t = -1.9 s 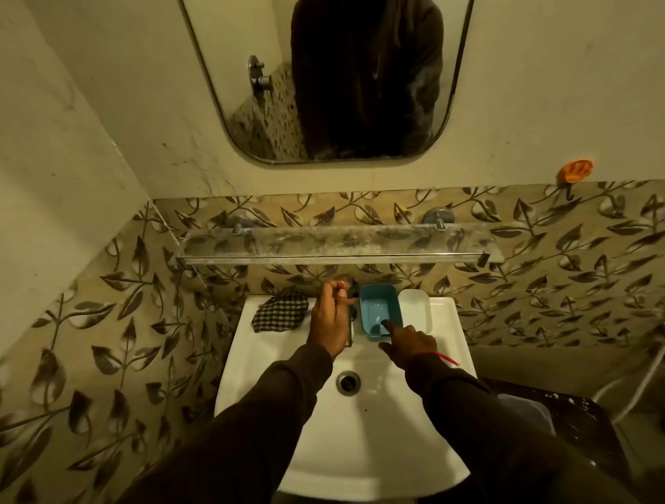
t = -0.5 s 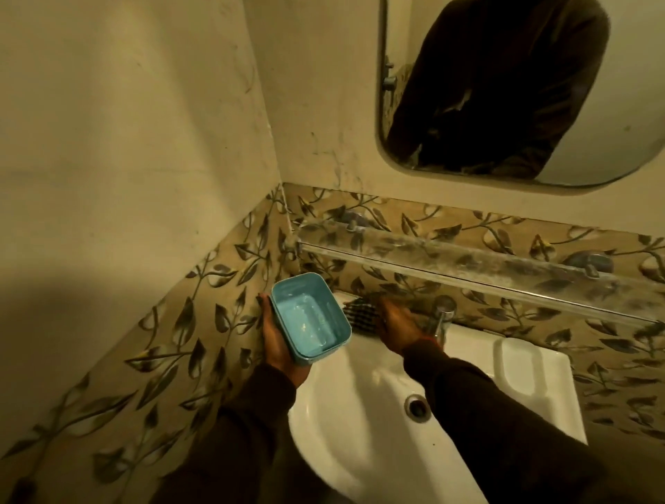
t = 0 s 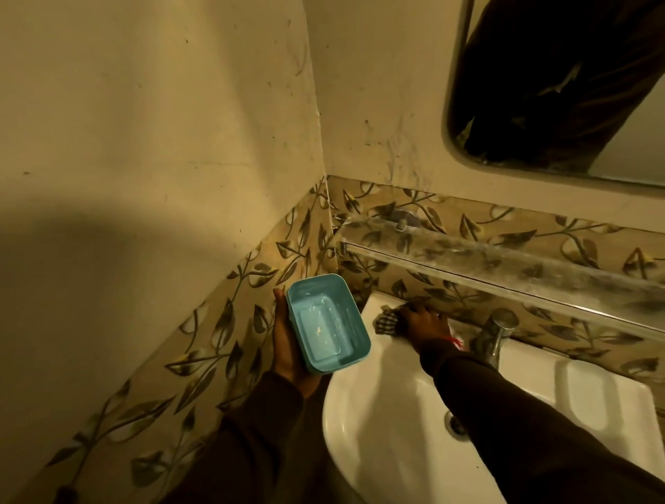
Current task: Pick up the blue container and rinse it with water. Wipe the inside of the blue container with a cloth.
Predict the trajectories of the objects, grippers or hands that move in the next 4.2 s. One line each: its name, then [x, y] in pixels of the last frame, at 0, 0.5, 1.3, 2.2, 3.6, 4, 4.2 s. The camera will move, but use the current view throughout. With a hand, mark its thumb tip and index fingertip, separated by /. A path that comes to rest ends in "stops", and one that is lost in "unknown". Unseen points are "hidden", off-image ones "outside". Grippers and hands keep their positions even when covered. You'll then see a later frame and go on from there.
blue plastic container: [356, 327] [360, 329] [601, 381] [657, 388] outside outside outside
checkered cloth: [392, 321] [454, 322] [596, 411] [641, 386] [652, 396] outside outside
right hand: [396, 330]/[398, 309] [487, 323]/[480, 297] [620, 460]/[585, 426] outside/[650, 328] outside/[634, 342] outside outside/[658, 272]

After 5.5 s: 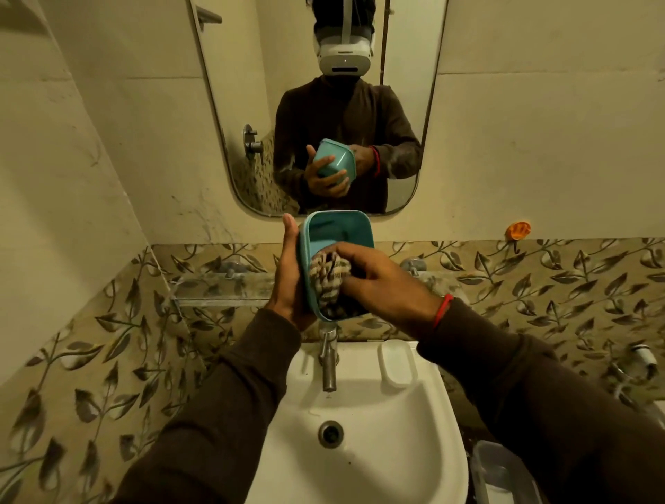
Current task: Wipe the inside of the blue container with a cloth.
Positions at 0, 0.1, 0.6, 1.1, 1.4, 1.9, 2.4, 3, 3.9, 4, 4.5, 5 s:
blue plastic container: [337, 262] [342, 276] [362, 281] [373, 302] [358, 280] [356, 312] [362, 297] [353, 286] [355, 296] [357, 299] [343, 284] [370, 318]
checkered cloth: [330, 279] [337, 305] [358, 274] [374, 329] [366, 267] [348, 341] [370, 301] [354, 306] [361, 313] [367, 309] [363, 268] [354, 277]
left hand: [287, 219]/[350, 232] [299, 229]/[355, 246] [311, 238]/[361, 244] [339, 245]/[375, 262] [317, 242]/[351, 242] [344, 255]/[385, 286] [346, 265]/[381, 273] [319, 259]/[363, 261] [344, 265]/[353, 254] [346, 272]/[358, 259] [322, 259]/[348, 250] [320, 249]/[376, 263]
right hand: [335, 273]/[313, 258] [337, 313]/[317, 297] [363, 287]/[346, 237] [374, 331]/[348, 312] [361, 267]/[348, 255] [355, 338]/[327, 316] [367, 313]/[359, 266] [361, 310]/[343, 291] [356, 319]/[343, 297] [355, 311]/[346, 287] [366, 268]/[368, 247] [371, 291]/[356, 269]

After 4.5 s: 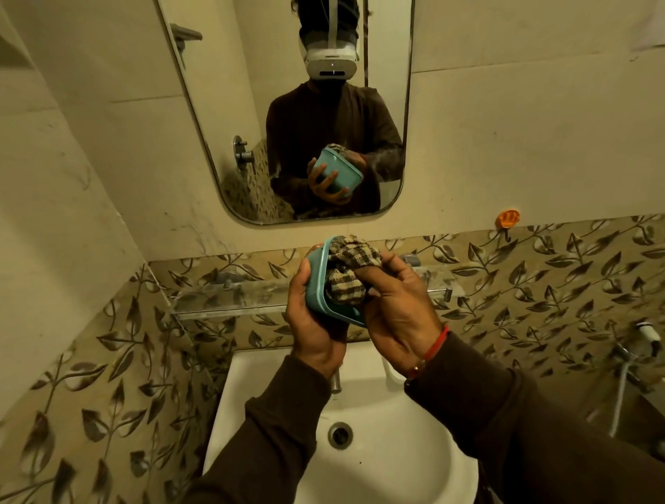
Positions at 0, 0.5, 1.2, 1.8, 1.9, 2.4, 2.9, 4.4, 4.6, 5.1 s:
blue plastic container: [335, 286] [364, 317] [348, 311] [328, 299] [329, 303] [347, 321] [331, 289] [273, 258] [270, 264] [253, 281]
checkered cloth: [350, 268] [343, 278] [363, 336] [312, 275] [307, 280] [355, 343] [325, 287] [330, 292] [326, 290] [307, 306]
left hand: [310, 263]/[337, 251] [308, 253]/[365, 262] [320, 252]/[357, 271] [286, 256]/[334, 252] [284, 263]/[336, 263] [300, 265]/[353, 276] [281, 231]/[337, 236] [224, 258]/[240, 251] [225, 265]/[231, 257] [218, 274]/[224, 277]
right hand: [353, 268]/[354, 247] [361, 290]/[345, 270] [362, 337]/[338, 304] [314, 278]/[311, 261] [308, 289]/[303, 271] [349, 342]/[326, 330] [316, 286]/[296, 257] [312, 255]/[312, 260] [302, 253]/[305, 254] [277, 271]/[287, 269]

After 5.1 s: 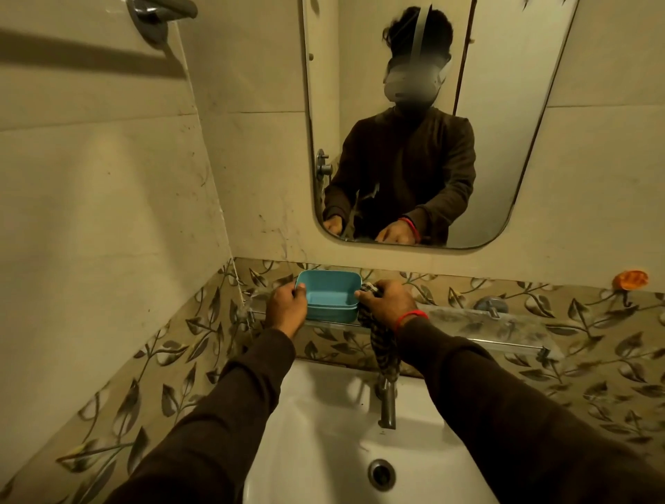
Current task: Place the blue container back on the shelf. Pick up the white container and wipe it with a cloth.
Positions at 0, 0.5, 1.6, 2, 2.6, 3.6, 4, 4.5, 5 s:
white plastic container: [470, 419] [470, 419] [459, 407] [446, 405] [407, 357] [415, 324] [407, 319] [417, 310] [431, 312]
checkered cloth: [381, 333] [424, 323] [519, 377] [497, 364] [408, 327] [415, 313] [409, 336] [425, 329] [433, 281]
left hand: [299, 282]/[302, 286] [360, 302]/[362, 302] [454, 409]/[443, 400] [443, 385]/[455, 385] [393, 317]/[424, 317] [395, 288]/[426, 290] [392, 290]/[424, 289] [402, 274]/[415, 261] [404, 270]/[433, 264]
right hand: [357, 290]/[366, 290] [430, 273]/[425, 291] [530, 348]/[520, 348] [510, 333]/[501, 325] [403, 351]/[405, 310] [415, 297]/[408, 276] [412, 340]/[395, 318] [419, 321]/[416, 303] [429, 269]/[433, 249]

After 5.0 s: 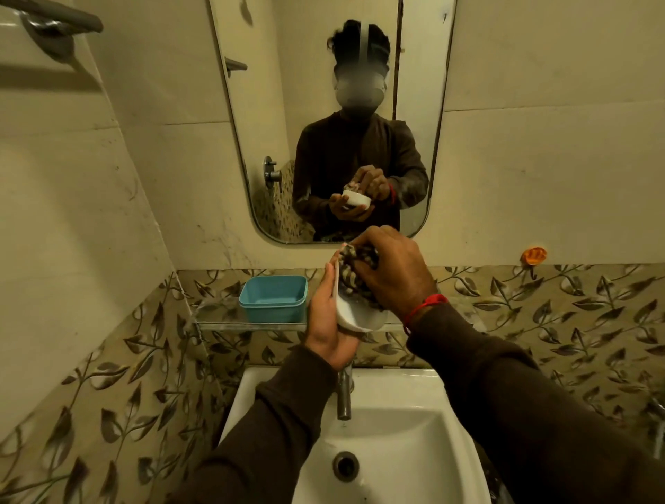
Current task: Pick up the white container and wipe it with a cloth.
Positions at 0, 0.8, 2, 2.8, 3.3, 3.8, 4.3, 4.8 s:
white plastic container: [359, 301] [356, 303] [342, 274] [357, 310] [356, 298] [360, 296] [347, 278] [354, 279]
checkered cloth: [356, 272] [366, 277] [365, 300] [366, 289] [349, 337] [361, 295] [368, 319] [398, 329]
left hand: [333, 265]/[361, 258] [334, 271]/[356, 257] [329, 260]/[332, 247] [334, 278]/[370, 271] [335, 280]/[356, 267] [339, 265]/[361, 253] [329, 258]/[360, 273] [333, 274]/[320, 263]
right hand: [352, 261]/[354, 243] [371, 257]/[376, 239] [369, 285]/[369, 272] [376, 276]/[376, 248] [355, 342]/[333, 324] [367, 297]/[363, 263] [371, 306]/[345, 298] [395, 310]/[382, 287]

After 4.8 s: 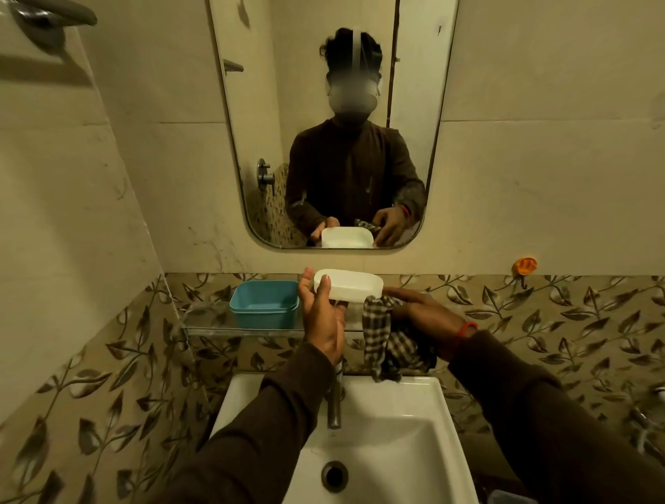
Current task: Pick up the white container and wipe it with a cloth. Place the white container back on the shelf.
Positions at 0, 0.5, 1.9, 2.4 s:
white plastic container: [348, 286] [357, 306] [351, 311] [351, 311]
checkered cloth: [392, 338] [383, 356] [267, 392] [252, 376]
left hand: [327, 281]/[313, 269] [345, 303]/[322, 282] [268, 379]/[270, 385] [246, 377]/[244, 381]
right hand: [390, 318]/[377, 295] [376, 320]/[377, 310] [275, 382]/[268, 378] [265, 377]/[266, 367]

